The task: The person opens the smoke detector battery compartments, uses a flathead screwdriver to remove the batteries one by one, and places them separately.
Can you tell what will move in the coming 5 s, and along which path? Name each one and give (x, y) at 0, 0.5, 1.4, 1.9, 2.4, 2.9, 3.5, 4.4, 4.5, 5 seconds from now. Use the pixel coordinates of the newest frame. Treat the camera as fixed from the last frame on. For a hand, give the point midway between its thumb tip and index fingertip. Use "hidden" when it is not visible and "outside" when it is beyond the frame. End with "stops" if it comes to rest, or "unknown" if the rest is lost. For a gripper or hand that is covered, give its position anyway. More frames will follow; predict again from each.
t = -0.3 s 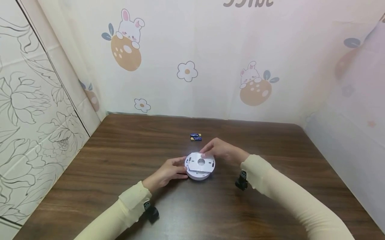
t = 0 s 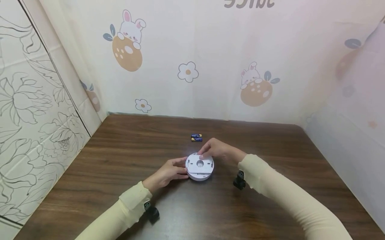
right hand: (205, 157) (204, 159) (201, 159) (202, 159) (207, 160) (211, 166) (211, 166) (212, 166) (212, 166) (215, 161)

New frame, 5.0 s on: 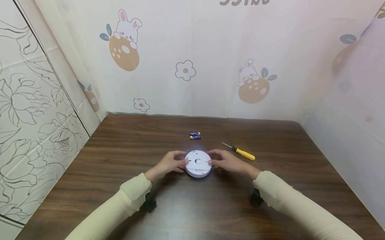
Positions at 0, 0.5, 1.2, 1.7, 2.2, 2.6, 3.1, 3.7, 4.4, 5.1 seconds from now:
round white smoke detector: (198, 164) (198, 164) (199, 160) (198, 157) (197, 155) (196, 152) (197, 151) (198, 154) (199, 156) (199, 157)
left hand: (194, 160) (194, 161) (194, 156) (192, 150) (192, 148) (191, 147) (190, 150) (193, 154) (196, 156) (197, 157)
right hand: (213, 158) (214, 159) (214, 155) (213, 152) (214, 148) (213, 149) (214, 151) (214, 152) (214, 155) (213, 156)

